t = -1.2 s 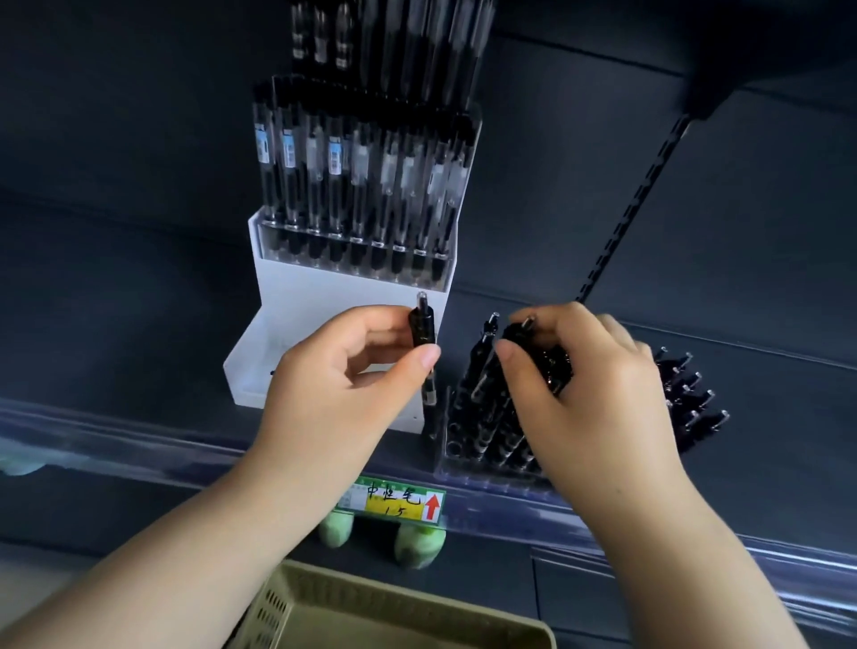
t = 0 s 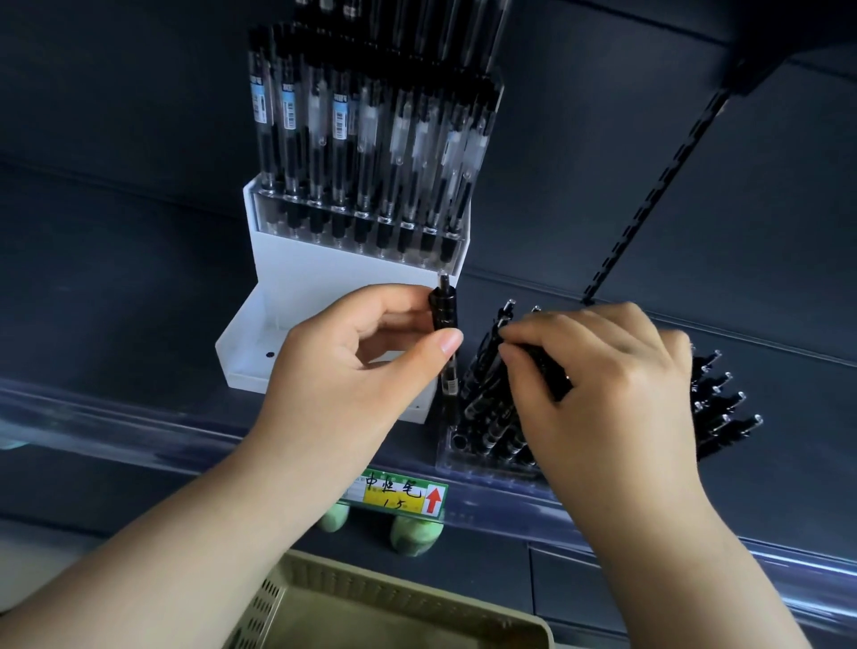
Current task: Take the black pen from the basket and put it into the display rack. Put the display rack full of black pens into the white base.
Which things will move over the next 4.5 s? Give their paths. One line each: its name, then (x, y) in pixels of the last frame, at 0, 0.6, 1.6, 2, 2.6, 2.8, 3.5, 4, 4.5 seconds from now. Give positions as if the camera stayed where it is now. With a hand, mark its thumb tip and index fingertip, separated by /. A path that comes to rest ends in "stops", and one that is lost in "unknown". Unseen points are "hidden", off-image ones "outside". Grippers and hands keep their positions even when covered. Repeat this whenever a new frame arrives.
black retractable pen: (447, 345) (437, 332) (487, 392) (483, 394) (468, 401) (468, 401) (482, 361) (254, 242) (236, 285)
clear display rack of black pens: (578, 404) (578, 404) (578, 404) (578, 404) (578, 404) (570, 416) (615, 386) (407, 283) (353, 308)
left hand: (456, 336)/(454, 301) (443, 320)/(445, 285) (501, 404)/(500, 382) (492, 411)/(468, 402) (480, 459)/(431, 448) (488, 464)/(432, 441) (514, 445)/(446, 436) (308, 354)/(242, 352) (272, 356)/(229, 349)
right hand: (515, 344)/(505, 341) (549, 378)/(518, 352) (585, 373)/(530, 343) (637, 418)/(569, 394) (655, 510)/(652, 480) (595, 499)/(619, 477) (652, 479)/(674, 451) (454, 387)/(521, 380) (381, 381)/(445, 384)

